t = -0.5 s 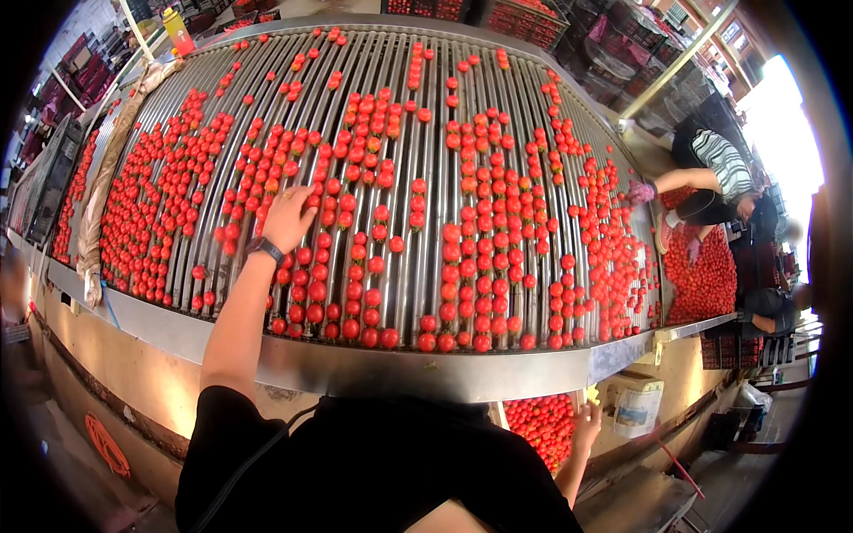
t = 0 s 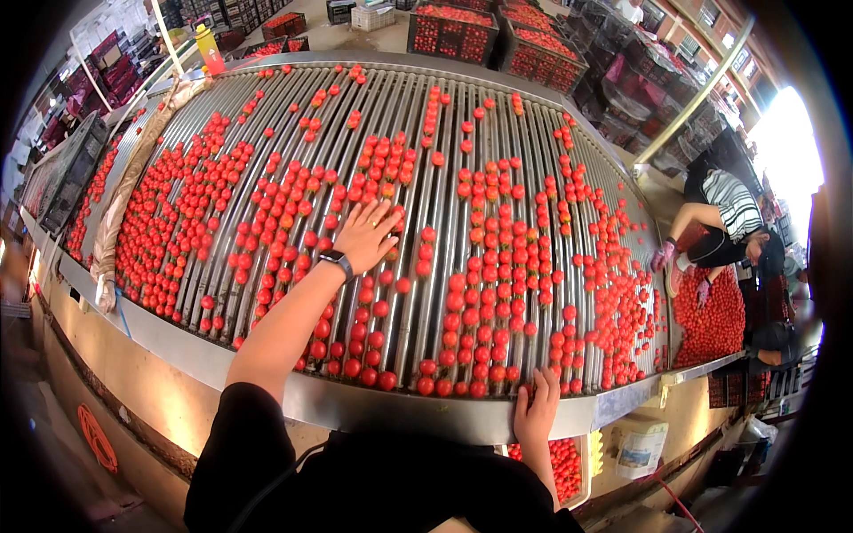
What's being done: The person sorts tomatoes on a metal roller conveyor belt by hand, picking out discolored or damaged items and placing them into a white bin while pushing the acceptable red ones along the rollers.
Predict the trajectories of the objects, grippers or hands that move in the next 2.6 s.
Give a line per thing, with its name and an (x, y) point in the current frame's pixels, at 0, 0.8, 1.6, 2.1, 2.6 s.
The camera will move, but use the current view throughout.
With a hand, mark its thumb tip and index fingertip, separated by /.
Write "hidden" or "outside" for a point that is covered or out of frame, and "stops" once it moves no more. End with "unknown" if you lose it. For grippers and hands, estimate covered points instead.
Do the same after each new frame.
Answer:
cluster of red tomatoes: (381, 171) (379, 155) (363, 165) (370, 180) (370, 180)
left hand: (393, 240)/(396, 214) (401, 186)/(395, 160) (408, 171)/(402, 152) (351, 149)/(343, 144) (392, 135)/(383, 133)
right hand: (523, 390)/(536, 373) (538, 394)/(550, 375) (552, 393)/(562, 378) (560, 397)/(573, 379) (567, 395)/(580, 377)

